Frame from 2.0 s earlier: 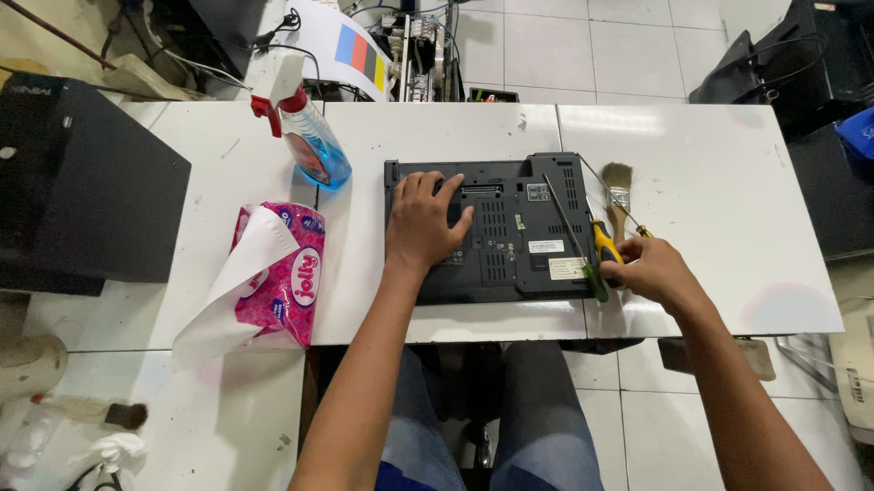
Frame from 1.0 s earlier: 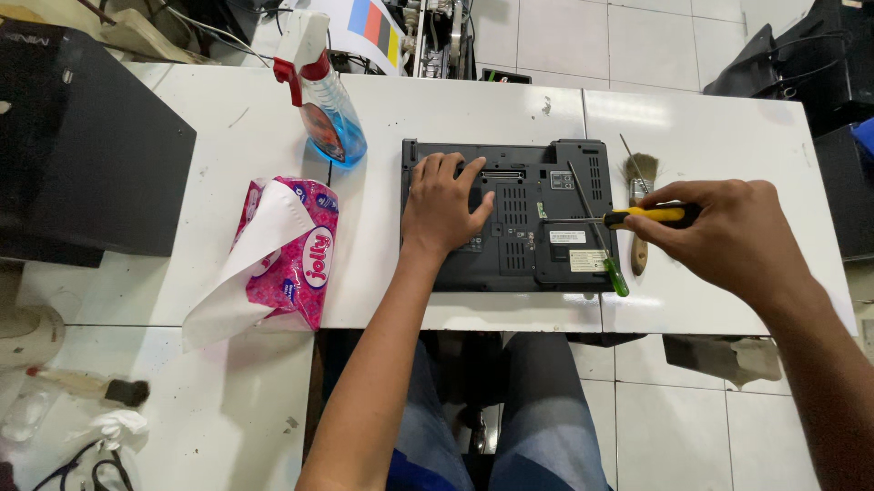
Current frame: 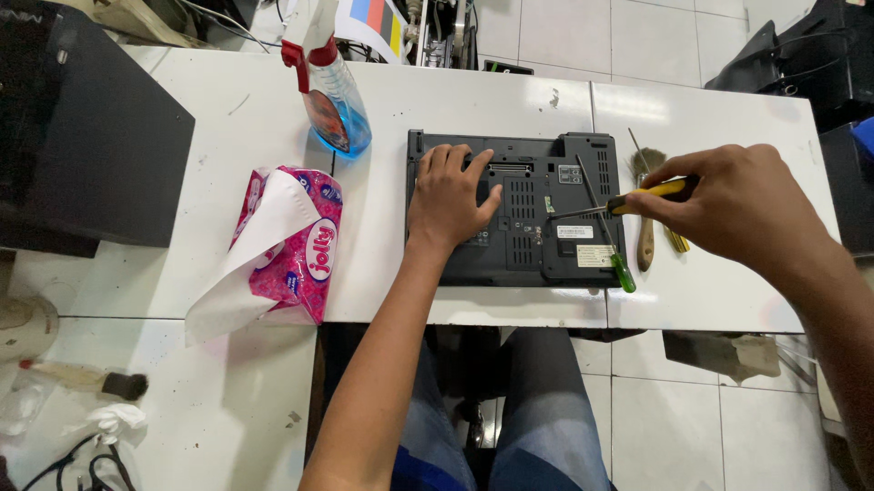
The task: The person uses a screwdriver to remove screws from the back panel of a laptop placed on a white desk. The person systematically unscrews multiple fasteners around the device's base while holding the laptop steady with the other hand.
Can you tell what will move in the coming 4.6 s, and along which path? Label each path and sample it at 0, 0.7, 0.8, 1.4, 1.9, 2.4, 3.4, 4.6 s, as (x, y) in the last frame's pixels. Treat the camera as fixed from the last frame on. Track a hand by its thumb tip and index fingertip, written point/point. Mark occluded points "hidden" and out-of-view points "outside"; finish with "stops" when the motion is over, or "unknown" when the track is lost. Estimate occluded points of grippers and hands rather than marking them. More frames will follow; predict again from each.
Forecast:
yellow and black handled screwdriver: (625, 203) (603, 200) (600, 200) (606, 196) (675, 153) (635, 202) (627, 208) (627, 208)
long green-handled screwdriver: (604, 224) (604, 224) (604, 224) (604, 224) (604, 224) (604, 224) (626, 203) (616, 179)
right hand: (624, 204)/(649, 198) (604, 178)/(644, 195) (599, 180)/(647, 194) (605, 206)/(637, 196) (692, 175)/(702, 149) (628, 230)/(643, 204) (657, 214)/(647, 208) (638, 178)/(633, 171)

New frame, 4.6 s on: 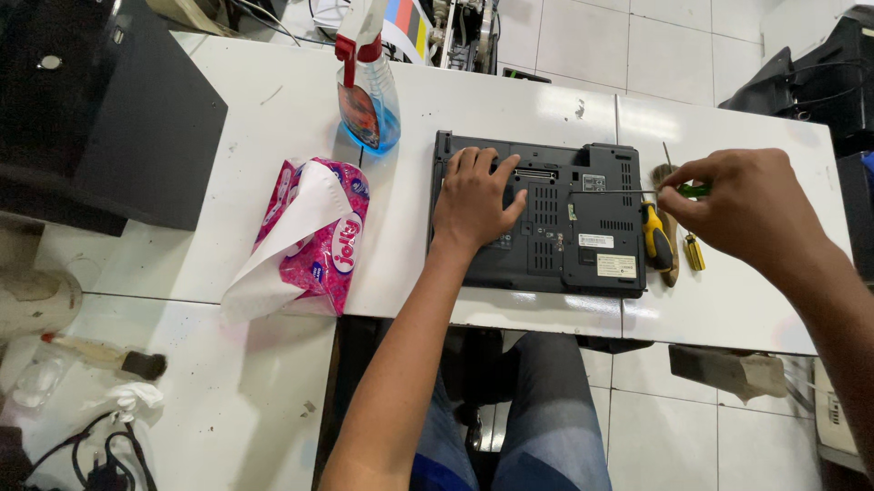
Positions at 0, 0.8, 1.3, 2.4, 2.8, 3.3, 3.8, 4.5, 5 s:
long green-handled screwdriver: (645, 191) (632, 171) (630, 171) (634, 170) (637, 176) (644, 176) (642, 172) (644, 171) (633, 181)
right hand: (667, 192)/(662, 185) (625, 152)/(688, 181) (635, 160)/(694, 179) (664, 156)/(668, 163) (682, 165)/(685, 189) (679, 173)/(675, 182) (670, 167)/(670, 177) (671, 170)/(670, 174) (667, 167)/(691, 187)

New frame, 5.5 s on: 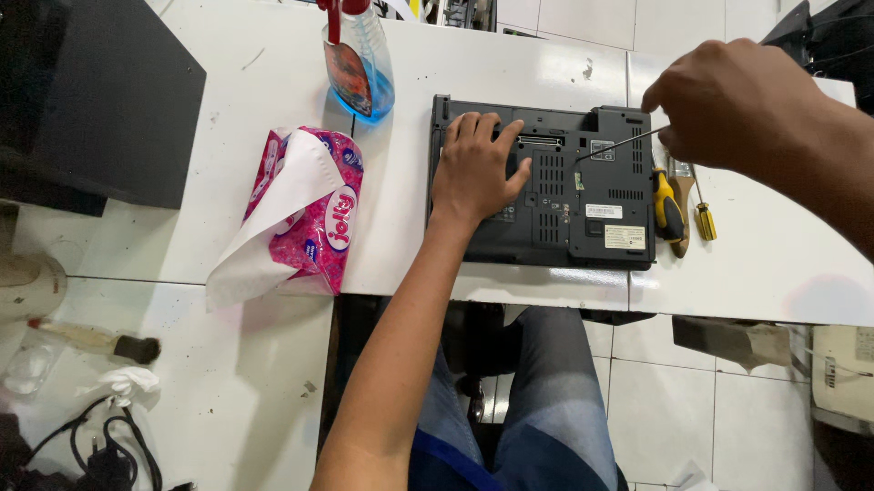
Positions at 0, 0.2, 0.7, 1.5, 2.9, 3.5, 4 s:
long green-handled screwdriver: (649, 134) (642, 139) (646, 142) (650, 135) (646, 110) (642, 117) (638, 112)
right hand: (677, 129)/(648, 114) (671, 118)/(707, 145) (676, 137)/(686, 156) (673, 147)/(661, 118) (666, 104)/(674, 81) (695, 101)/(678, 78) (699, 98)/(650, 102)

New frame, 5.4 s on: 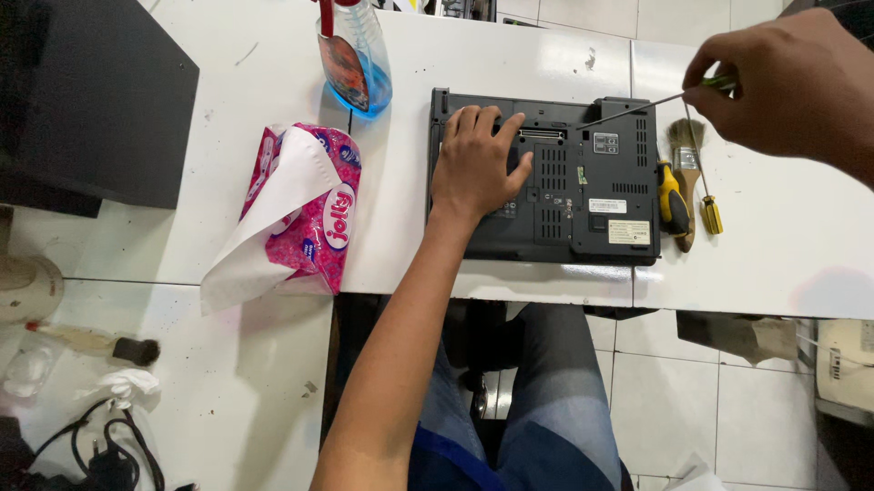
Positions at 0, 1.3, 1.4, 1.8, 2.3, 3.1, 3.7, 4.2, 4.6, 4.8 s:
long green-handled screwdriver: (664, 101) (641, 190) (641, 190) (641, 190) (641, 190) (634, 182) (576, 181) (567, 178) (566, 192) (562, 191)
left hand: (529, 154)/(520, 116) (527, 155)/(519, 118) (527, 155)/(519, 118) (526, 155)/(519, 119) (526, 156)/(517, 117) (526, 156)/(518, 117) (527, 155)/(517, 119) (526, 156)/(518, 120) (520, 168)/(543, 134) (565, 214)/(577, 198)
right hand: (693, 89)/(699, 87) (579, 149)/(583, 155) (582, 150)/(587, 158) (577, 153)/(582, 155) (615, 198)/(643, 189) (652, 189)/(641, 182) (598, 171)/(632, 197) (594, 175)/(611, 181) (597, 170)/(603, 175) (604, 164)/(604, 169)

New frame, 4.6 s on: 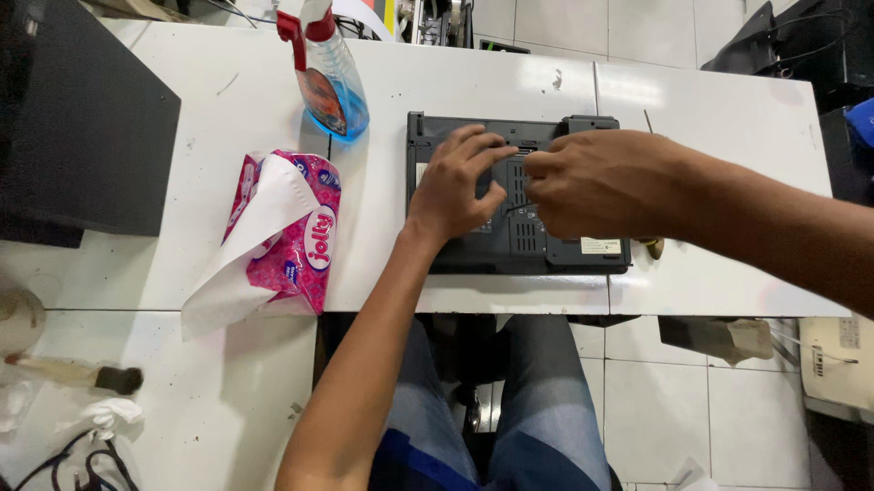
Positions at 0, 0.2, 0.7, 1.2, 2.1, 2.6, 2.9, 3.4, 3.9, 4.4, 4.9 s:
long green-handled screwdriver: (527, 206) (524, 205) (559, 174) (569, 172) (533, 190) (516, 203) (545, 174) (540, 190) (530, 192) (530, 189) (532, 185)
left hand: (495, 183)/(515, 151) (538, 225)/(549, 209) (549, 192)/(545, 184) (469, 165)/(468, 129) (470, 165)/(466, 133) stops
right hand: (565, 183)/(570, 188) (571, 177)/(571, 182) (564, 160)/(573, 168) (588, 178)/(591, 170) (549, 166)/(544, 154) (566, 195)/(558, 193) (567, 160)/(567, 154) (568, 195)/(558, 182) (554, 193)/(585, 183) (566, 158)/(593, 186) (573, 181)/(545, 175)

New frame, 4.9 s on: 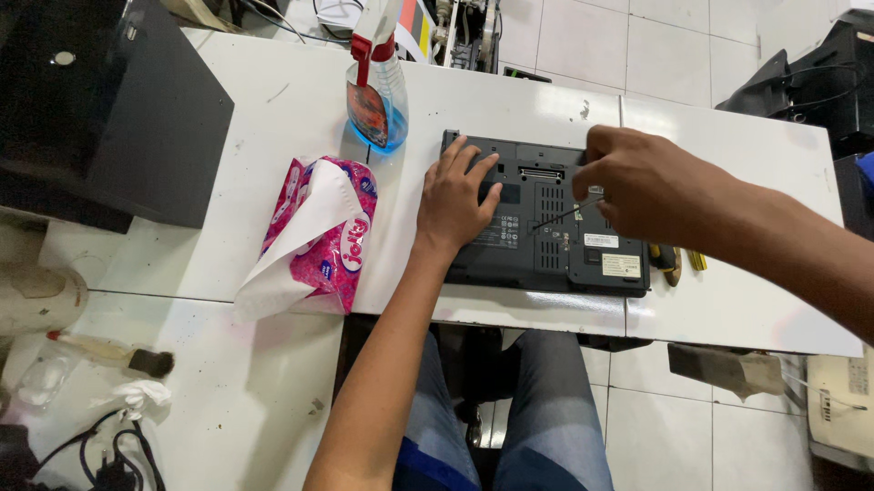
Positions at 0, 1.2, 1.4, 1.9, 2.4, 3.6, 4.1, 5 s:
long green-handled screwdriver: (575, 209) (585, 203) (600, 203) (596, 203) (581, 199) (580, 193) (606, 200) (609, 202)
right hand: (602, 208)/(575, 201) (606, 206)/(600, 198) (625, 202)/(617, 197) (616, 199)/(611, 194) (599, 193)/(601, 195) (602, 177)/(605, 155) (634, 171)/(655, 142) (635, 173)/(666, 153)

